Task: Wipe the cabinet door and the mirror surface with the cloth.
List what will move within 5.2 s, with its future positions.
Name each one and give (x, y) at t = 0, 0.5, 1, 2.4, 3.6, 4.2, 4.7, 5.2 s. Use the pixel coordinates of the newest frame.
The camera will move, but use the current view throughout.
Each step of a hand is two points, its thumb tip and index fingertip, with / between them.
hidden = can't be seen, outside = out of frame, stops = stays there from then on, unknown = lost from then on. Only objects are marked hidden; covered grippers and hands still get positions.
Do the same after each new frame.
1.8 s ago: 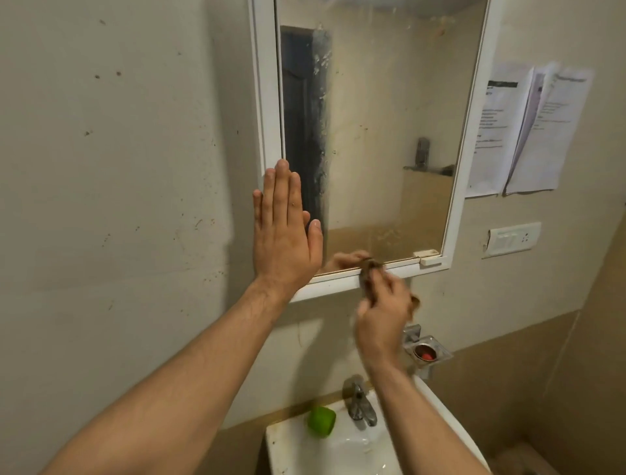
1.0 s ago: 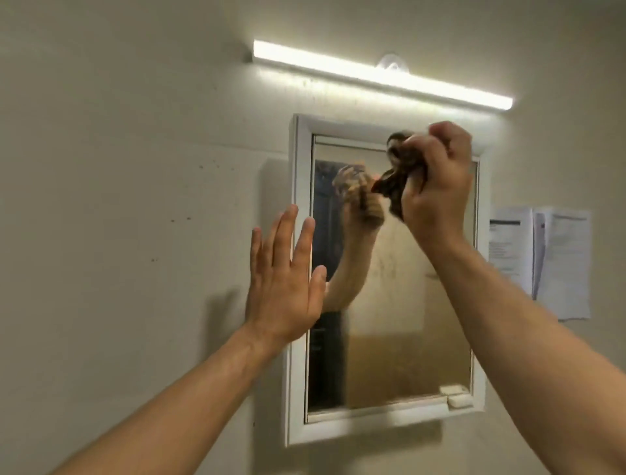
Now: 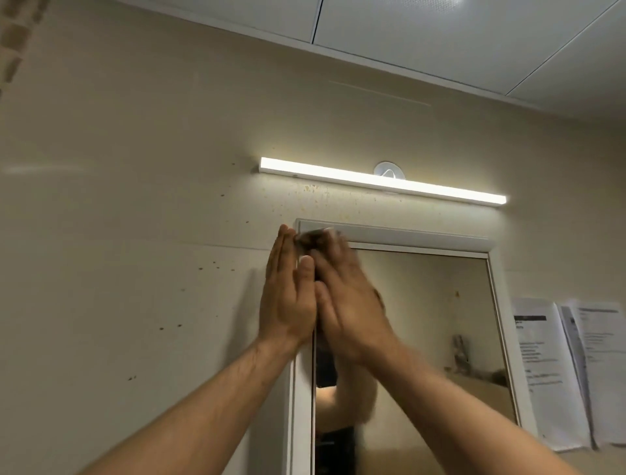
brown checkered cloth: (313, 243) (400, 253) (444, 281) (340, 452) outside outside (486, 418) (496, 441)
left hand: (307, 260)/(289, 228) (318, 273)/(293, 235) (351, 307)/(317, 256) (350, 363)/(322, 303) (366, 428)/(342, 367) (436, 443)/(414, 372) (421, 386)/(401, 325) (461, 410)/(475, 406)
right hand: (313, 280)/(317, 241) (371, 265)/(386, 242) (424, 296)/(444, 275) (343, 454)/(321, 417) outside outside/(377, 429) (477, 398)/(483, 376) (519, 365)/(530, 400)

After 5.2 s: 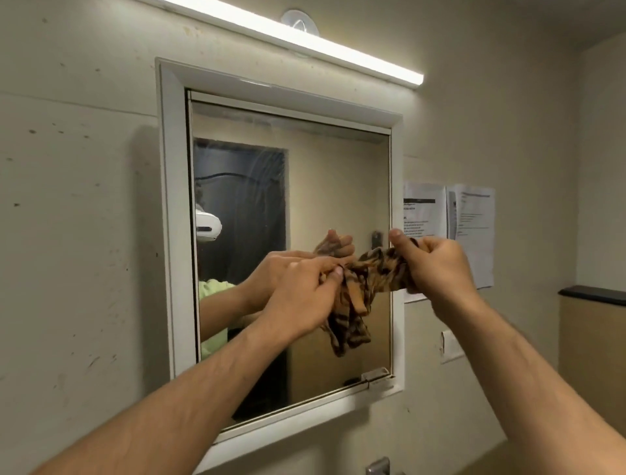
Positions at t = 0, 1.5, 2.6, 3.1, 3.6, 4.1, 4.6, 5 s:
brown checkered cloth: (364, 289) (315, 166) (337, 230) (235, 294) (246, 279) (243, 287) (346, 320) (364, 338)
left hand: (339, 268)/(351, 264) (235, 182)/(214, 130) (221, 187)/(196, 135) (210, 198)/(184, 153) (222, 232)/(190, 182) (244, 282)/(211, 225) (270, 349)/(259, 290) (278, 362)/(260, 300)
right hand: (392, 227)/(397, 257) (309, 139)/(340, 106) (334, 222)/(339, 196) (227, 273)/(221, 220) (245, 265)/(236, 224) (207, 327)/(201, 274) (331, 320)/(346, 312) (351, 343)/(368, 318)

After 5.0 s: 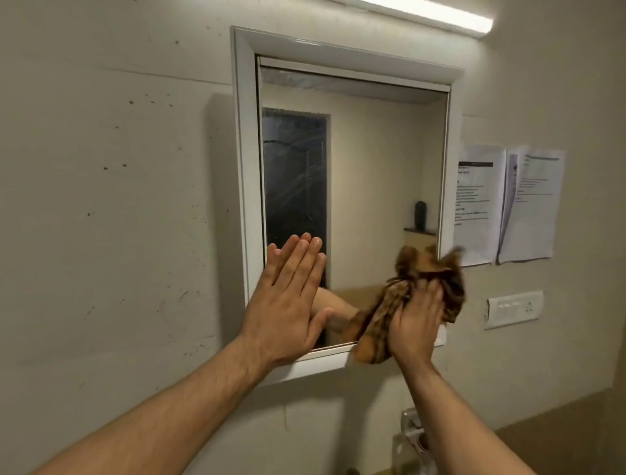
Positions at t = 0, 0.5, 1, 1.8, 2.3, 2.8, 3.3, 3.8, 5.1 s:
brown checkered cloth: (409, 294) (381, 250) (410, 299) (409, 263) (278, 286) (293, 378) (327, 181) (299, 251) (348, 164)
left hand: (332, 303)/(317, 251) (344, 297)/(331, 243) (357, 304)/(341, 251) (252, 298)/(233, 244) (226, 258)/(204, 231) (270, 291)/(239, 258) (244, 250)/(219, 215) (259, 218)/(234, 173) (301, 233)/(284, 185)
right hand: (396, 297)/(413, 276) (363, 245)/(374, 231) (402, 299)/(413, 296) (398, 260)/(395, 259) (248, 324)/(249, 305) (252, 462)/(256, 401) (333, 172)/(328, 144) (267, 294)/(258, 261) (359, 129)/(353, 119)

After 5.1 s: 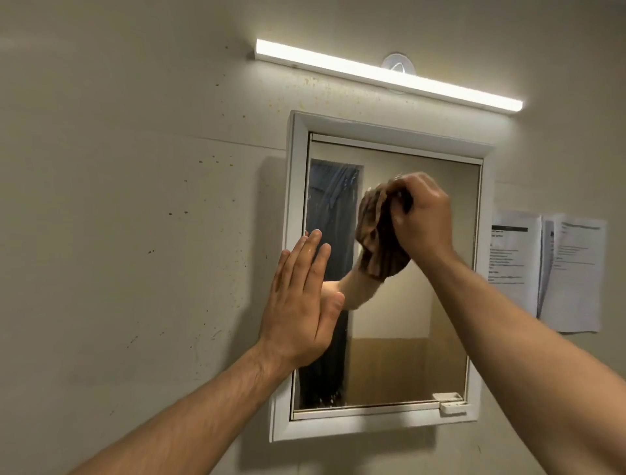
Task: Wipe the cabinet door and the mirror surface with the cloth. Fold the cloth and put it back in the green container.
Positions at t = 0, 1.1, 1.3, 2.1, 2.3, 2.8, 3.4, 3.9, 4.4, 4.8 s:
brown checkered cloth: (383, 225) (383, 193) (422, 221) (367, 361) (448, 357) (364, 372) (349, 383) outside outside outside
left hand: (337, 288)/(324, 242) (306, 240)/(285, 200) (313, 248)/(296, 206) (348, 332)/(338, 284) (343, 339)/(336, 289) (346, 343)/(336, 295) (341, 347)/(335, 299) (284, 439)/(273, 387) outside outside
right hand: (395, 196)/(390, 187) (371, 195)/(377, 157) (402, 212)/(435, 190) (330, 386)/(333, 345) (436, 356)/(469, 350) (319, 377)/(339, 338) (309, 404)/(316, 364) outside outside outside

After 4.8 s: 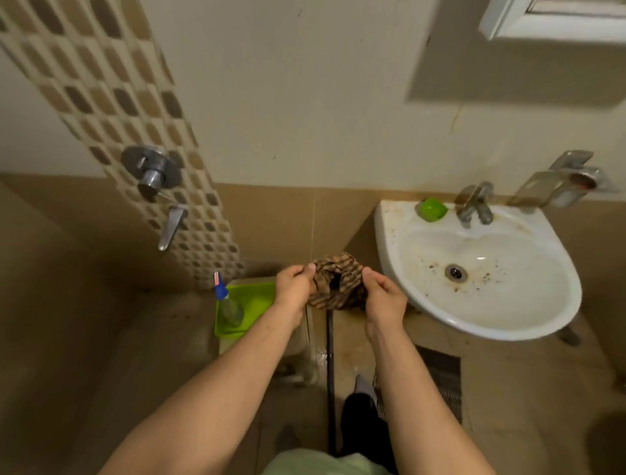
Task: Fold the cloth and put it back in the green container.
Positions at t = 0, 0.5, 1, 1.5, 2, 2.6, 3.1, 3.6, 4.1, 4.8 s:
brown checkered cloth: (337, 282) (326, 302) (323, 308) (333, 265) (367, 310) (341, 309) (322, 324) (322, 320) (317, 300) (294, 332)
left hand: (314, 268)/(317, 271) (309, 266)/(313, 274) (329, 266)/(325, 271) (274, 198)/(293, 210) (319, 245)/(335, 251) (280, 262)/(279, 273) (280, 307)/(270, 294) (265, 303)/(269, 301) (264, 278)/(255, 288) (296, 328)/(299, 322)
right hand: (363, 276)/(362, 274) (342, 319)/(344, 316) (335, 297)/(338, 297) (360, 258)/(359, 262) (433, 253)/(387, 271) (399, 289)/(396, 290) (382, 318)/(385, 308) (381, 312)/(380, 311) (370, 282)/(374, 294) (311, 331)/(302, 319)

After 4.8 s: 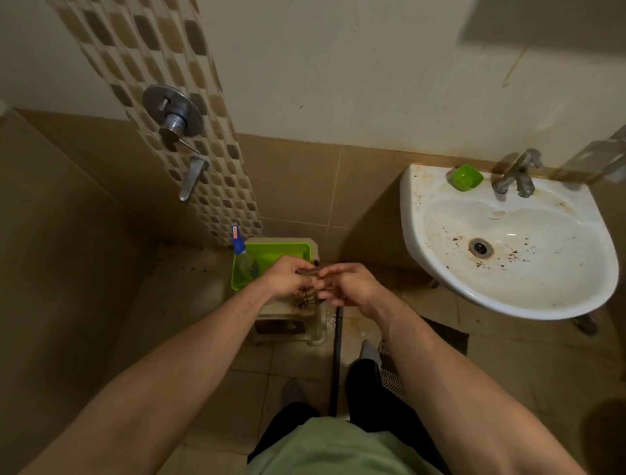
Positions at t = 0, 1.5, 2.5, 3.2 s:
brown checkered cloth: (310, 287) (314, 300) (310, 273) (283, 264)
left hand: (313, 284)/(316, 279) (295, 289)/(294, 286) (284, 274)/(287, 266) (282, 283)/(264, 281)
right hand: (327, 287)/(319, 276) (339, 291)/(335, 294) (336, 270)/(340, 271) (300, 242)/(286, 236)

